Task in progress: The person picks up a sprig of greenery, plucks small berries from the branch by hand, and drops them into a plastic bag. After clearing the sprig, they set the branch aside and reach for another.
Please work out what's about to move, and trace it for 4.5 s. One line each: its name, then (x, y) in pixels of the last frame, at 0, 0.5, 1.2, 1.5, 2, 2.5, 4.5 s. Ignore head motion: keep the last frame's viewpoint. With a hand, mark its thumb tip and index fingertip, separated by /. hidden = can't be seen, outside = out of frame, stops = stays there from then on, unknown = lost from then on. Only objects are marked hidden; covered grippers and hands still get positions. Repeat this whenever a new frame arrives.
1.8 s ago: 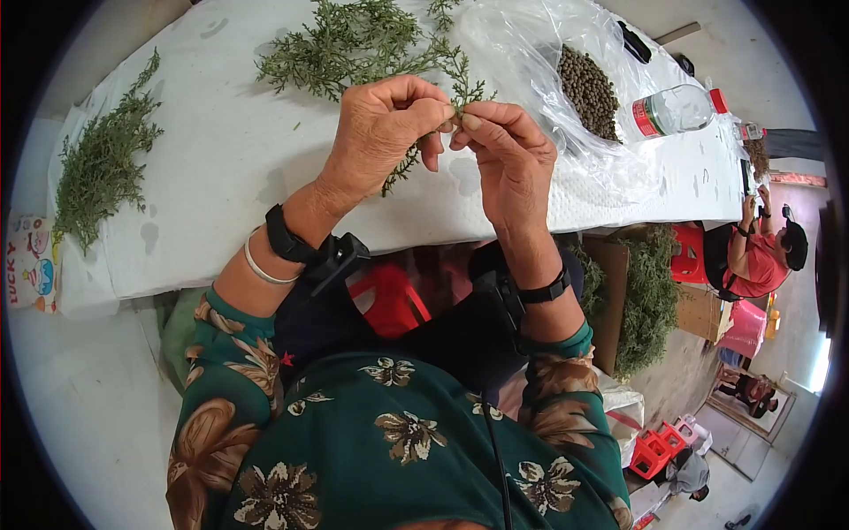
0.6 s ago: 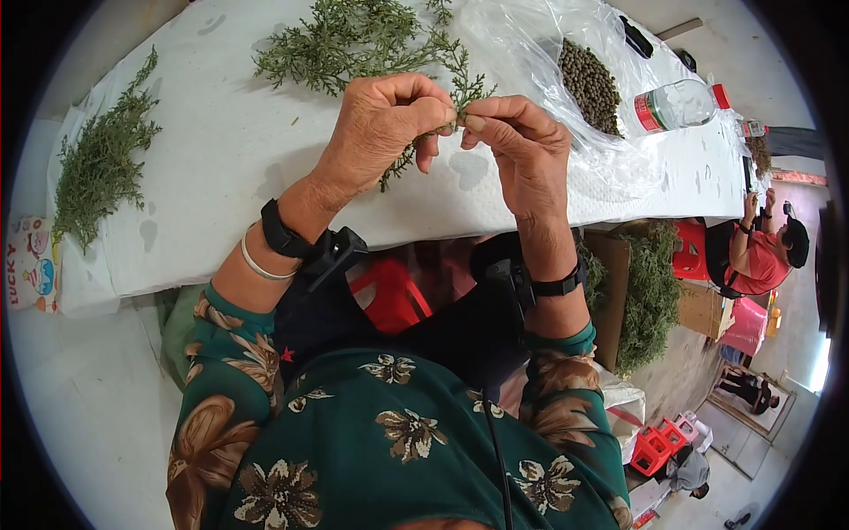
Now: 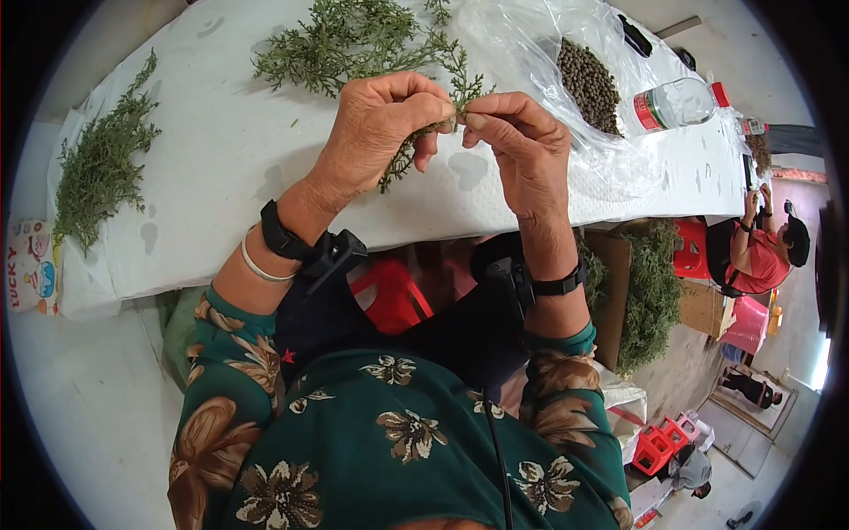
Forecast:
left hand: (447, 103)/(452, 110) (446, 101)/(451, 106) (445, 99)/(452, 102) (436, 95)/(445, 100) (435, 88)/(443, 92) (438, 95)/(443, 98) (437, 98)/(445, 100)

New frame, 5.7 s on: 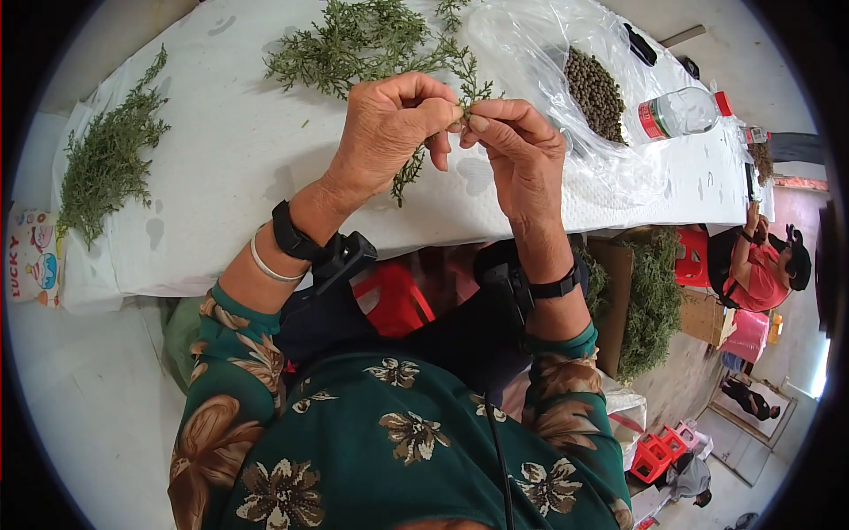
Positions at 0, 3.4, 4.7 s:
left hand: (451, 107)/(457, 109) (456, 111)/(461, 115) (454, 121)/(459, 127)

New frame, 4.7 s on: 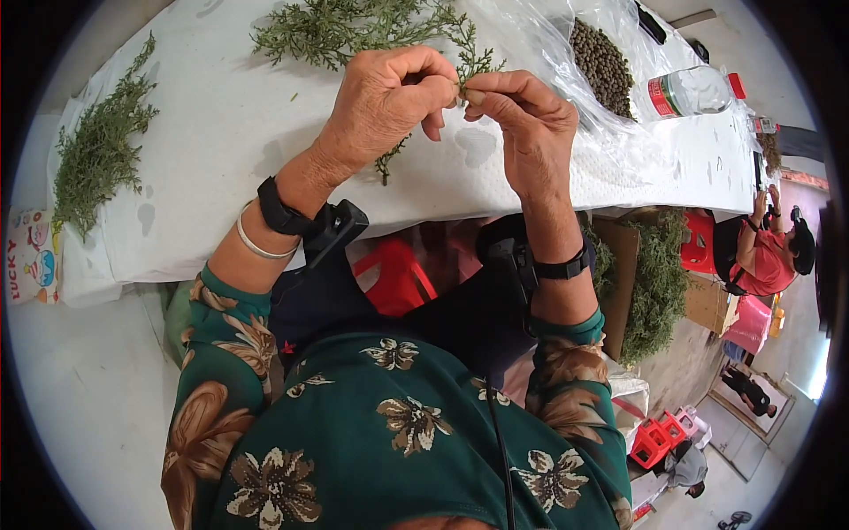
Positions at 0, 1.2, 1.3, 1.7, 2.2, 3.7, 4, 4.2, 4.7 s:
left hand: (448, 85)/(454, 92) (453, 69)/(459, 72) (451, 68)/(457, 72) (451, 66)/(457, 70) (447, 66)/(455, 72) (446, 72)/(452, 78) (447, 75)/(450, 81) stops

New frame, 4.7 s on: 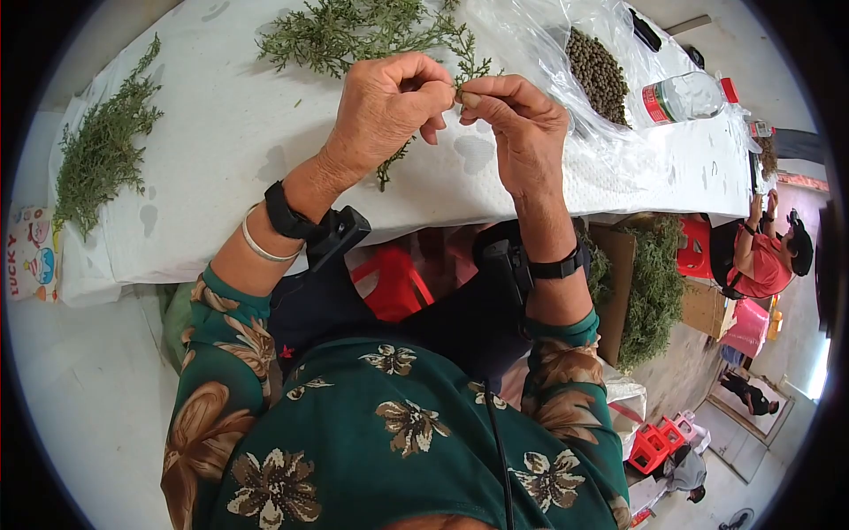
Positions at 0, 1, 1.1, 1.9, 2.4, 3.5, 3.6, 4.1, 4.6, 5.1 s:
left hand: (448, 90)/(451, 94) (448, 75)/(454, 84) (447, 75)/(453, 83) (447, 79)/(453, 87) (447, 80)/(452, 88) (449, 77)/(456, 85) (447, 74)/(455, 83) (449, 74)/(457, 82) (453, 80)/(459, 73) (442, 75)/(448, 73)

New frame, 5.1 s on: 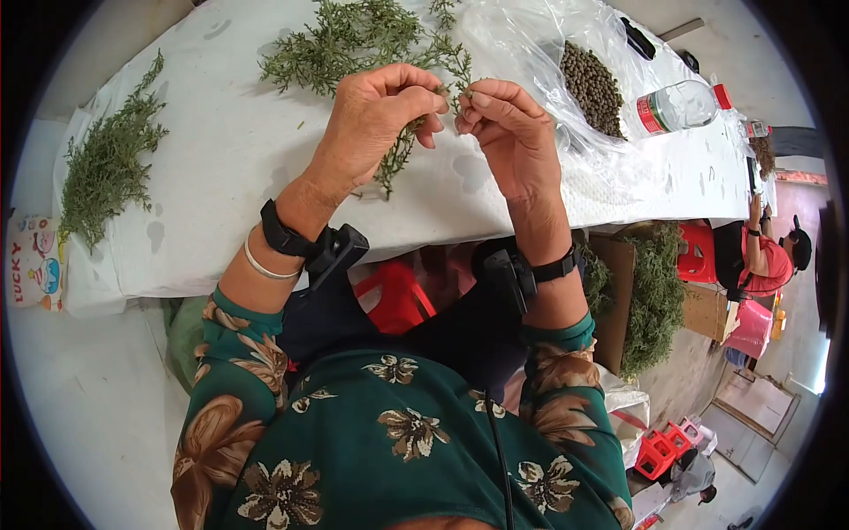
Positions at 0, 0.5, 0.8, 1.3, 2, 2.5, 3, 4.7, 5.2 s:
green cypress sprig: (424, 119) (418, 108) (415, 94) (422, 88) (420, 86) (421, 90) stops
left hand: (439, 100)/(445, 97) (433, 81)/(439, 80) (428, 80)/(429, 80) (427, 79)/(430, 77) (428, 82)/(429, 80) (431, 87)/(429, 82) stops
right hand: (485, 99)/(476, 86) (482, 93)/(473, 81) (469, 89)/(461, 77) (468, 85)/(459, 73) (465, 90)/(457, 77) stops

